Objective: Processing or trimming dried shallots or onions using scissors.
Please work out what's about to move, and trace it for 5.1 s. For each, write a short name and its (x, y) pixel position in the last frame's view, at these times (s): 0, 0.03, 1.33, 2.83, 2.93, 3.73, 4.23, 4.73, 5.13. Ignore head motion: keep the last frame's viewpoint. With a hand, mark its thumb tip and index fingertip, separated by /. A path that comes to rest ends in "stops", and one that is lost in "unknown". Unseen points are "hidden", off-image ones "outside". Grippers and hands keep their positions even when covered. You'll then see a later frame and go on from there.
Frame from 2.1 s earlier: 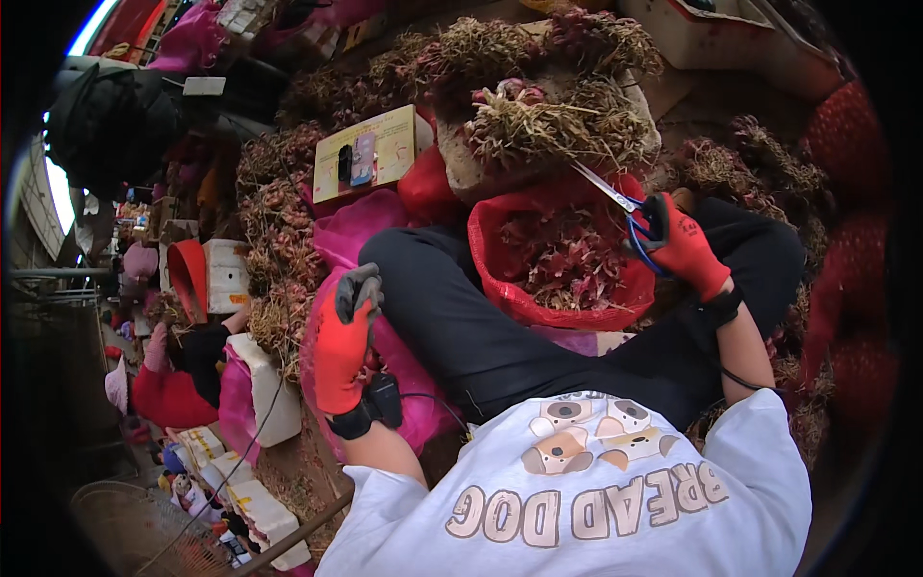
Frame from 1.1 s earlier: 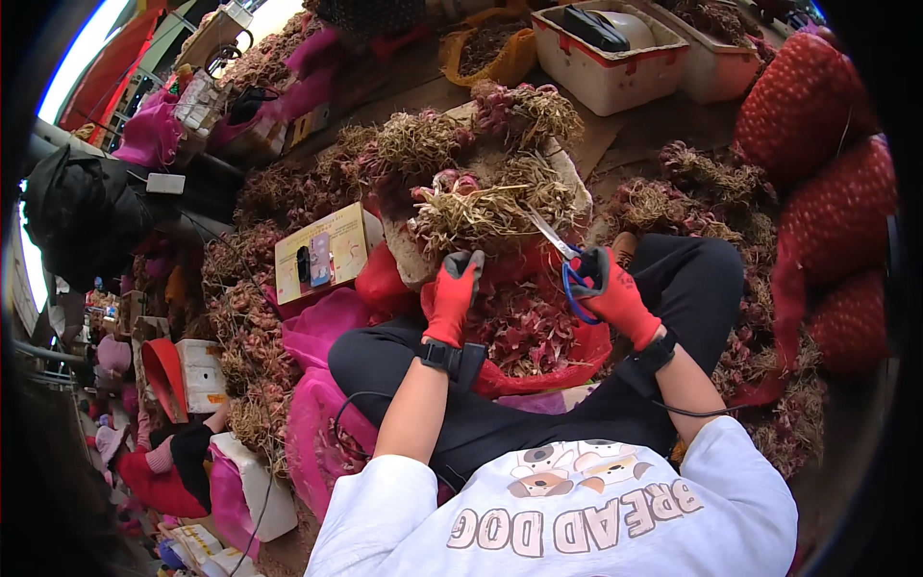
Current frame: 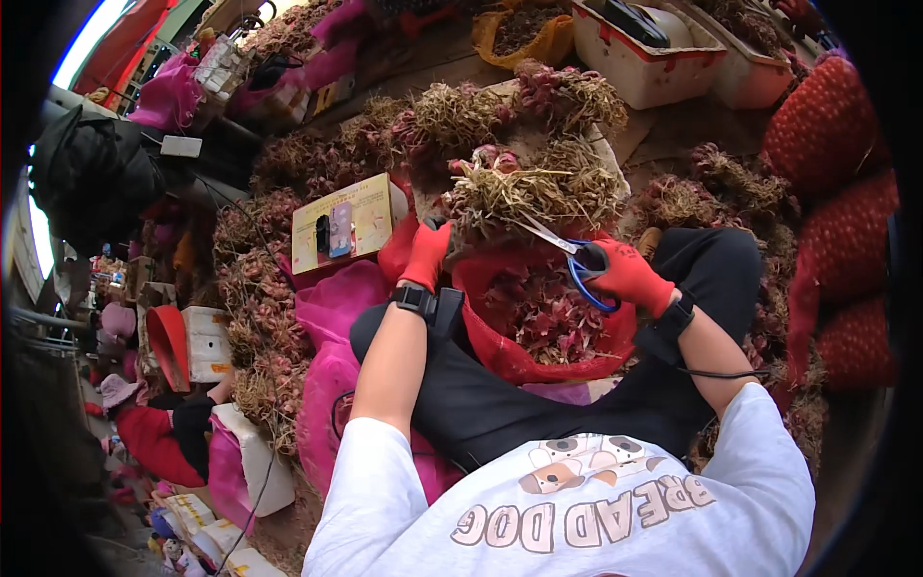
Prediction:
blue-handled scissors: (568, 248) (571, 249) (523, 235) (536, 252) (562, 257) (582, 307) (585, 318) (583, 316) (591, 310)
small red shallot cluster: hidden hidden (461, 220) (473, 233) (496, 251) (523, 277) (537, 287) (535, 286) (528, 285)
left hand: (451, 219)/(453, 220) (451, 219)/(456, 222) (454, 215)/(458, 214) (457, 232)/(468, 230) (483, 246)/(495, 239) (501, 282)/(508, 273) (527, 286)/(531, 277) (524, 282)/(528, 272) (509, 281)/(521, 276)
right hand: (578, 281)/(582, 260) (580, 281)/(584, 259) (523, 246)/(518, 253) (530, 257)/(536, 280) (557, 267)/(552, 283) (575, 340)/(588, 313) (579, 342)/(589, 331) stops

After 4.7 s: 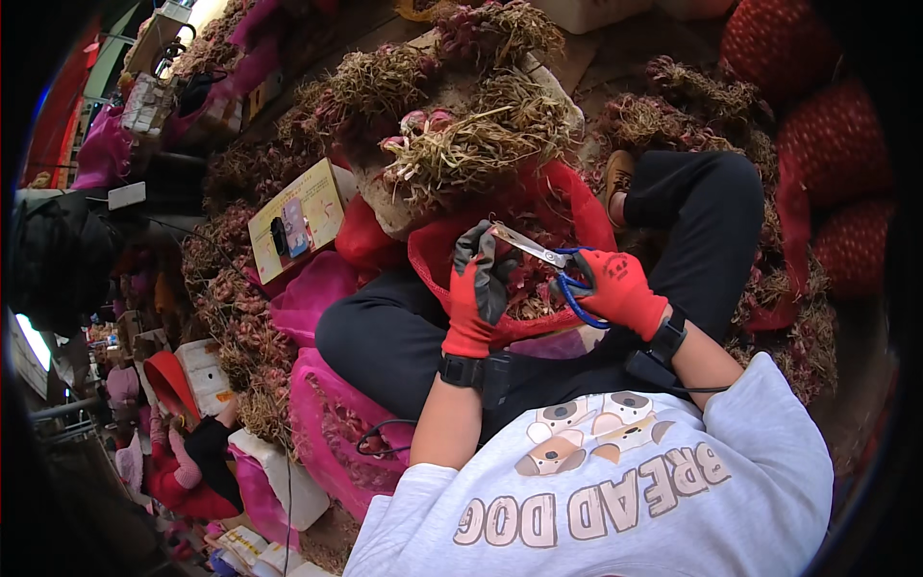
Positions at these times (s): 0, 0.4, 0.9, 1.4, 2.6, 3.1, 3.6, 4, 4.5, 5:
blue-handled scissors: (557, 261) (563, 254) (561, 270) (569, 270) (566, 266) (566, 265) (564, 261) (564, 262) (555, 205) (554, 210)
small red shallot cluster: (496, 239) (488, 240) (488, 235) (491, 233) (505, 247) (497, 238) (494, 231) (502, 234) (532, 241) (531, 245)
left hand: (482, 238)/(485, 226) (466, 241)/(478, 232) (469, 239)/(468, 217) (470, 238)/(469, 216) (493, 243)/(498, 229) (490, 243)/(488, 221) (491, 241)/(473, 212) (503, 244)/(481, 209) (519, 255)/(508, 217) (527, 267)/(528, 265)
right hand: (561, 288)/(569, 263) (562, 288)/(571, 270) (562, 300)/(573, 279) (569, 300)/(584, 279) (575, 289)/(589, 268) (568, 289)/(584, 273) (562, 289)/(573, 280) (567, 281)/(574, 270) (552, 227)/(536, 230) (544, 231)/(537, 234)

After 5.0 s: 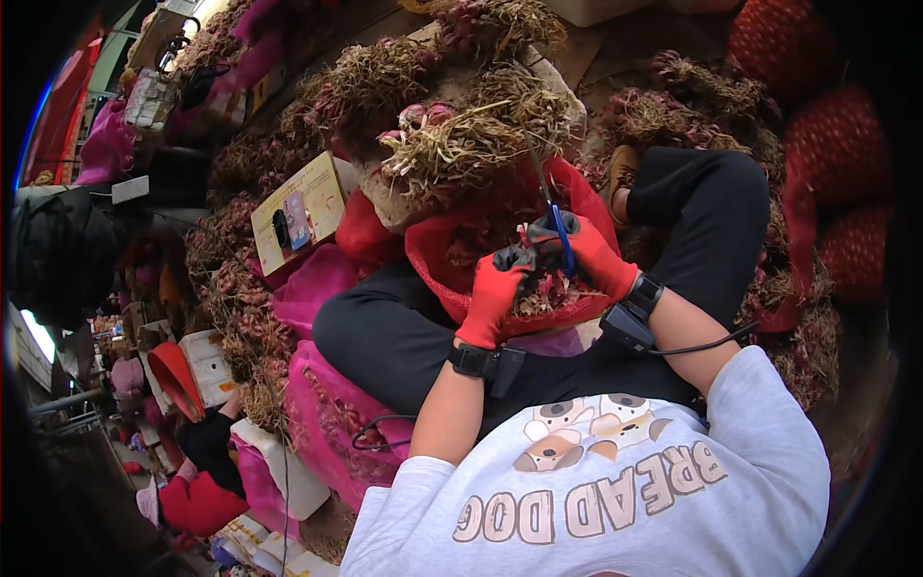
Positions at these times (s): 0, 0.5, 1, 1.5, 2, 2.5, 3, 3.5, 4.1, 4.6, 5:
blue-handled scissors: (551, 206) (561, 200) (561, 196) (561, 183) (557, 195) (549, 205) (519, 223) (545, 211) (550, 209) (532, 222) (543, 212)
small red shallot cluster: (528, 241) (544, 234) (536, 227) (529, 221) (512, 233) (506, 236) (504, 249) (526, 256) (522, 233) (520, 249) (524, 238)
left hand: (524, 263)/(526, 261) (532, 262)/(528, 225) (533, 261)/(528, 236) (511, 249)/(516, 240) (496, 237)/(506, 222) (493, 230)/(504, 235) (503, 247)/(514, 243) (505, 241)/(524, 233) (508, 228)/(530, 223) (515, 241)/(529, 234) (528, 261)/(520, 232)
right hand: (540, 227)/(534, 231) (553, 213)/(552, 219) (550, 209)/(546, 214) (548, 206)/(543, 210) (540, 226)/(531, 221) (537, 233)/(528, 229) (514, 259)/(511, 239) (533, 238)/(522, 232) (536, 232)/(528, 210) (529, 250)/(518, 230) (537, 238)/(531, 225)

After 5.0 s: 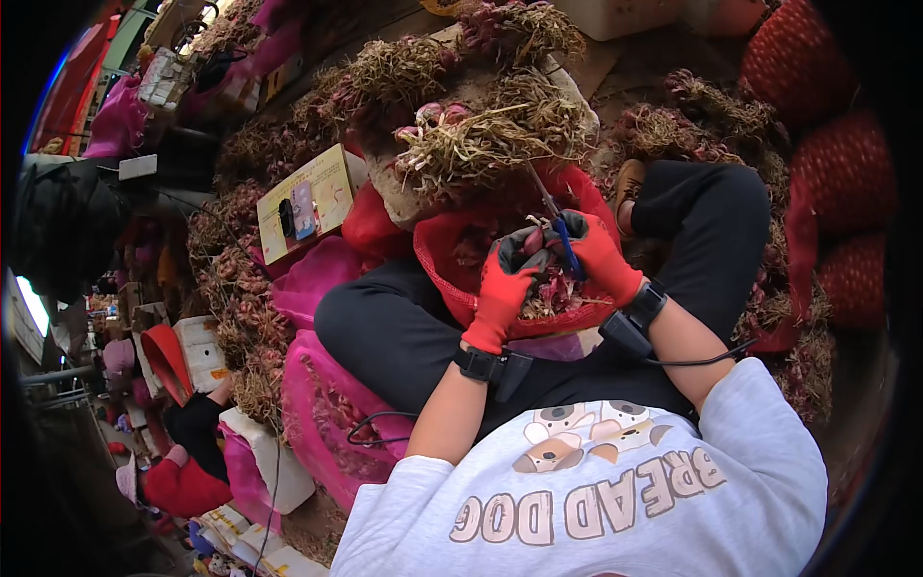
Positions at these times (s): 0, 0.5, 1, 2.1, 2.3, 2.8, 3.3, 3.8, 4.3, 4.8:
blue-handled scissors: (555, 216) (565, 216) (575, 200) (587, 187) (604, 180) (559, 217) (562, 215) (556, 218) (550, 215) (543, 148)
small red shallot cluster: (534, 241) (545, 246) (520, 233) (518, 253) (506, 246) (520, 240) (517, 242) (499, 267) hidden hidden
left hand: (536, 264)/(530, 235) (536, 270)/(544, 234) (516, 245)/(521, 225) (512, 248)/(532, 223) (487, 243)/(506, 219) (511, 241)/(526, 221) (520, 256)/(514, 225) (507, 276)/(493, 244) (343, 454)/(335, 446) (419, 188)/(414, 183)
right hand: (547, 241)/(542, 228) (556, 236)/(557, 242) (561, 223)/(552, 222) (572, 214)/(559, 212) (590, 194)/(580, 188) (548, 242)/(538, 235) (549, 236)/(547, 234) (547, 239)/(543, 234) (565, 241)/(575, 221) (574, 179)/(576, 149)

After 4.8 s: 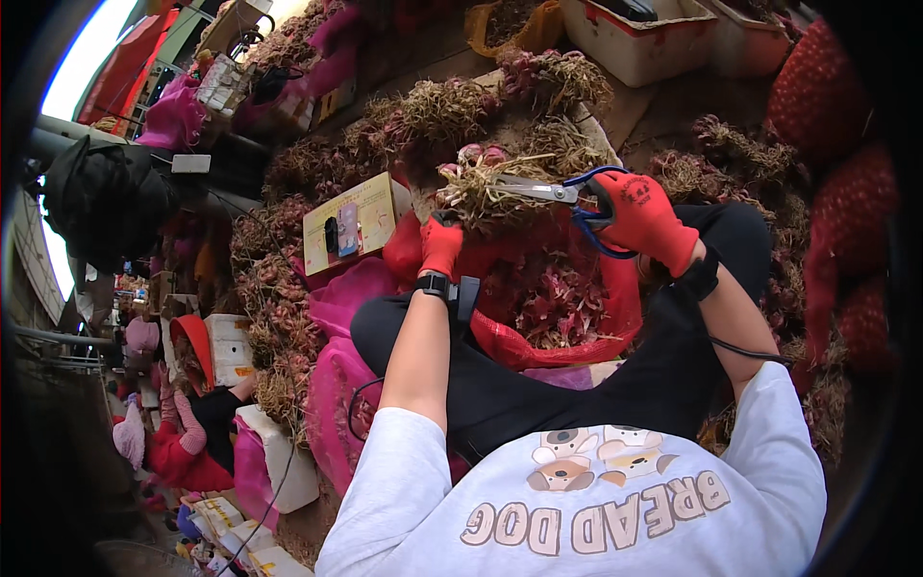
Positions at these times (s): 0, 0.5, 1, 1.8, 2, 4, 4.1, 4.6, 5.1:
blue-handled scissors: (562, 193) (549, 242) (534, 208) (518, 188) (510, 203) (563, 261) (571, 255) (574, 269) (589, 254)
red shallot cluster with pale stem: hidden hidden (424, 195) (481, 222) (480, 227) (463, 246) (469, 247) (546, 297) (556, 276)
left hand: (454, 223)/(449, 219) (448, 221)/(420, 202) (435, 212)/(422, 197) (486, 241)/(474, 214) (487, 238)/(484, 221) (450, 224)/(476, 229) (456, 228)/(483, 231) (531, 272)/(540, 283) (541, 270)/(544, 260)
right hand: (589, 223)/(592, 195) (576, 256)/(574, 234) (541, 222)/(552, 215) (498, 222)/(499, 212) (500, 226)/(500, 217) (558, 276)/(557, 283) (565, 277)/(563, 283) (563, 287)/(557, 285) (572, 270)/(560, 276)

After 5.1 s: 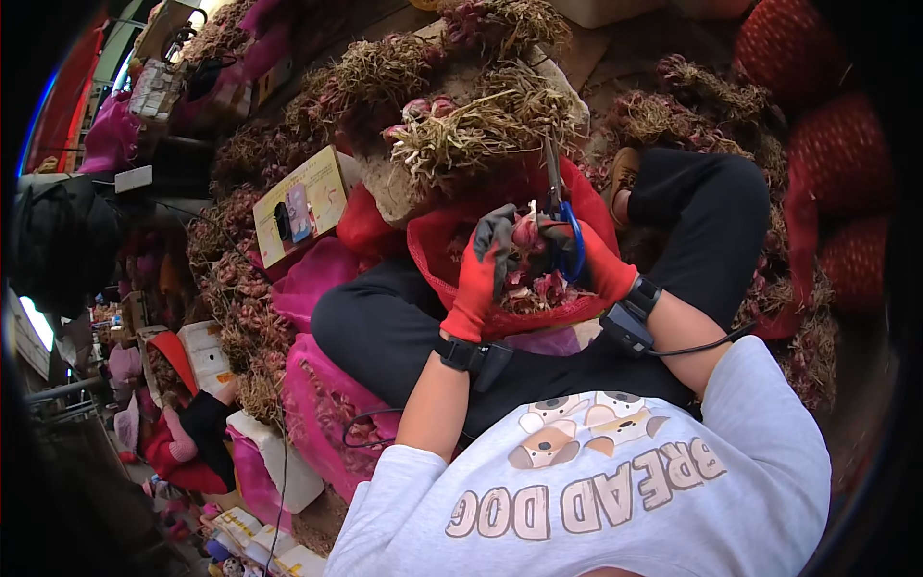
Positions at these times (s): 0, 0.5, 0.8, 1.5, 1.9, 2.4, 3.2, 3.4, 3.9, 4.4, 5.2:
blue-handled scissors: (560, 206) (550, 212) (559, 201) (538, 218) (544, 216) (552, 210) (543, 215) (540, 219) (535, 221) (537, 237) (548, 207)
red shallot cluster with pale stem: (526, 234) (525, 253) (531, 236) (525, 265) (525, 253) (523, 247) (536, 259) (535, 263) (533, 266) (518, 256) (525, 235)
left hand: (509, 229)/(510, 217) (500, 241)/(505, 229) (525, 259)/(520, 234) (515, 256)/(511, 243) (517, 259)/(522, 241) (518, 258)/(513, 243) (519, 277)/(521, 255) (520, 267)/(517, 246) (505, 267)/(512, 247) (505, 264)/(506, 270) (535, 261)/(519, 221)
right hand: (542, 226)/(531, 233) (543, 246)/(532, 244) (550, 229)/(542, 228) (541, 263)/(533, 252) (535, 238)/(536, 222) (540, 226)/(530, 219) (540, 233)/(531, 239) (537, 238)/(527, 246) (531, 237)/(525, 245) (532, 270)/(520, 240) (530, 241)/(531, 214)

